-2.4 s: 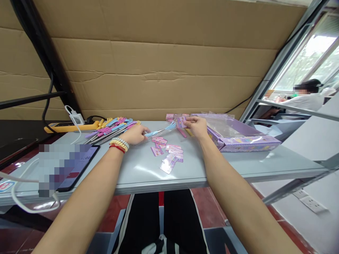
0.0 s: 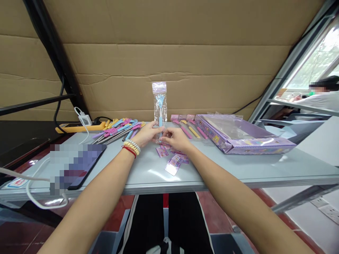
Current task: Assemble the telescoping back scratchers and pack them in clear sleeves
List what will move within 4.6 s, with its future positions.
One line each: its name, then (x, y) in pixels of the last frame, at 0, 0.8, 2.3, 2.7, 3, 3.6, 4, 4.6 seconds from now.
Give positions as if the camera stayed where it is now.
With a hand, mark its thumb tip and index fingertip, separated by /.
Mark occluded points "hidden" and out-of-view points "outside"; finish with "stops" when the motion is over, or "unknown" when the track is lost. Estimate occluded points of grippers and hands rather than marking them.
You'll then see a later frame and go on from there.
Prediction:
blue back scratcher in a clear sleeve: (160, 115) (159, 122) (195, 126) (198, 129) stops
left hand: (169, 132)/(165, 127) (170, 135)/(161, 135) (164, 133)/(163, 133) (165, 134)/(163, 134) (163, 135)/(162, 135) (147, 131)/(148, 130) (131, 132)/(125, 129) (142, 125)/(144, 124)
right hand: (160, 138)/(165, 139) (157, 142)/(171, 140) (196, 133)/(200, 130) (199, 132)/(200, 131) (197, 131)/(200, 130) (186, 127)/(184, 127) (182, 130)/(179, 132) (177, 130)/(176, 131)

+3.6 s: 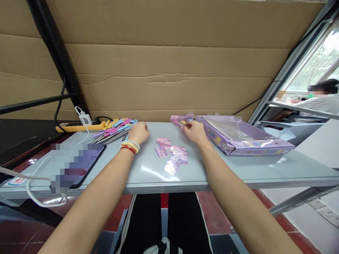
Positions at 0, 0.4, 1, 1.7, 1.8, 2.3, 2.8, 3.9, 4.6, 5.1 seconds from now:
purple back scratcher claw with metal rod: hidden hidden (150, 120) (180, 121) (181, 122) (179, 125) (178, 123) (179, 126) (175, 128) (176, 128)
pink handle grip: (139, 137) (139, 137) (139, 137) (139, 137) (139, 137) (139, 137) (154, 136) hidden (157, 138) (157, 138)
left hand: (147, 131)/(148, 131) (130, 132)/(125, 129) (142, 125)/(144, 125) (142, 130)/(138, 132) (142, 134)/(135, 136) (138, 139)/(135, 136) (150, 131)/(150, 131) (162, 131)/(160, 141) (151, 134)/(149, 136) (157, 131)/(157, 130)
right hand: (185, 128)/(183, 128) (181, 130)/(178, 132) (176, 131)/(175, 131) (189, 111)/(183, 119) (189, 113)/(183, 120) (184, 115)/(180, 122) (186, 121)/(183, 121) (187, 117)/(185, 121) (179, 126)/(183, 129) (177, 129)/(181, 129)

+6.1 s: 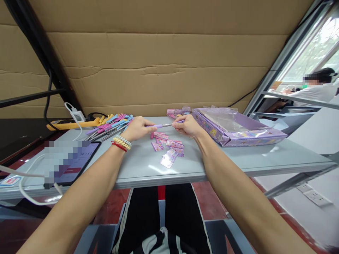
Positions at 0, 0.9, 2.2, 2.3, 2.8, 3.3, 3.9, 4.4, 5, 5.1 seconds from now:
purple back scratcher claw with metal rod: (170, 125) (169, 126) (164, 123) (164, 123) (151, 124) (156, 112) (174, 118) (184, 118) (184, 107) (190, 106)
purple handle grip: (156, 127) (154, 128) (152, 129) (153, 129) (141, 128) (147, 122) (160, 127) (181, 136) (186, 129) (189, 125)
left hand: (158, 129)/(155, 134) (157, 129)/(154, 134) (154, 129)/(151, 135) (154, 129)/(150, 134) (139, 128)/(137, 129) (151, 121)/(147, 128) (162, 129)/(166, 129) (156, 129)/(159, 127) stops
right hand: (170, 126)/(174, 126) (170, 126)/(173, 123) (166, 126)/(170, 129) (166, 126)/(170, 129) (164, 127)/(166, 130) (165, 130)/(166, 132) (166, 120)/(164, 122) (182, 110)/(183, 119) (174, 112)/(178, 109) (180, 110)/(184, 106)

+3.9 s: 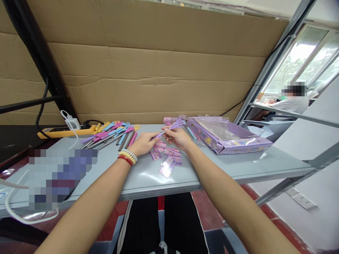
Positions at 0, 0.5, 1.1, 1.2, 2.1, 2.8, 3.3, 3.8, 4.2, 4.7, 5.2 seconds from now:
purple back scratcher claw with metal rod: (172, 128) (181, 127) (181, 117) (186, 116) (166, 120) (182, 121) (181, 121) (172, 123) (179, 116) (181, 125) (166, 130)
purple handle grip: (158, 135) (178, 144) (182, 137) (185, 133) hidden (182, 145) (166, 137) (153, 126) (106, 116) (115, 124) (118, 123)
clear plastic sleeve: hidden hidden hidden hidden (151, 119) (151, 133) (158, 162) stops
left hand: (160, 138)/(163, 138) (154, 137)/(157, 136) (155, 138)/(156, 135) (153, 136)/(155, 135) (158, 124)/(160, 129) (142, 129)/(138, 130) (147, 128)/(145, 118) (152, 127)/(153, 128) (105, 117)/(109, 115) (116, 119)/(115, 127) (153, 134)/(149, 132)
right hand: (164, 130)/(162, 131) (179, 120)/(179, 128) (171, 121)/(175, 118) (176, 119)/(180, 115) (166, 133)/(156, 125) (175, 117)/(176, 125) (177, 115)/(175, 124) (180, 114)/(181, 122) (234, 114)/(230, 119) unknown

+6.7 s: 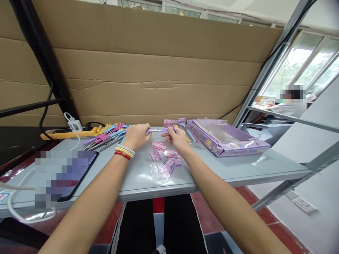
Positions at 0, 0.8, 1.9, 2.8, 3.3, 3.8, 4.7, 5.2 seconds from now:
purple back scratcher claw with metal rod: (162, 131) (194, 120) (165, 125) (171, 126) (169, 126) (174, 126) (171, 126) (164, 127)
purple handle grip: (149, 131) (124, 120) (153, 131) (180, 146) (179, 147) (181, 151) (180, 151) hidden
clear plastic sleeve: (158, 167) (158, 167) (158, 167) (151, 155) (148, 154) (150, 130) (140, 116) (124, 121)
left hand: (148, 132)/(149, 131) (121, 121)/(124, 121) (154, 131)/(154, 133) (149, 149)/(142, 152) (145, 148)/(141, 144) (146, 129)/(144, 136) (159, 131)/(155, 131) (148, 123)/(147, 125)
right hand: (166, 125)/(167, 132) (262, 118)/(262, 119) (162, 125)/(164, 129) (170, 126)/(171, 132) (168, 128)/(170, 134) (166, 130)/(172, 136) (162, 140)/(173, 135) (169, 130)/(171, 140)

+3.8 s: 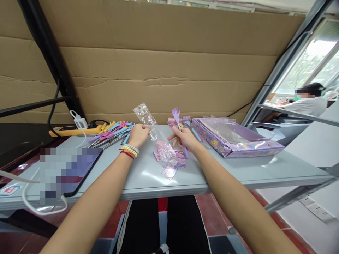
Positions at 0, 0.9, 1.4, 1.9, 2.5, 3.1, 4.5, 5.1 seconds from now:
purple back scratcher claw with metal rod: (179, 124) (176, 124) (168, 125) (168, 132) (165, 129) (159, 127) (155, 126) (156, 124)
purple handle grip: (186, 151) (184, 151) hidden hidden hidden (170, 134) (162, 139) (162, 139)
clear plastic sleeve: (153, 129) (144, 113) (128, 119) (136, 116) (152, 122) (148, 122) (154, 125) (155, 126)
left hand: (150, 127)/(148, 135) (163, 130)/(159, 130) (152, 121)/(151, 124) (159, 125)/(157, 125) (169, 134)/(165, 131) (161, 123)/(160, 124) (167, 137)/(165, 135) (167, 140)/(165, 137)
right hand: (170, 128)/(177, 135) (166, 139)/(178, 134) (173, 129)/(175, 139) (169, 134)/(174, 141) (167, 134)/(169, 138) (166, 135)/(168, 128) (162, 148)/(163, 130) (163, 150)/(162, 135)

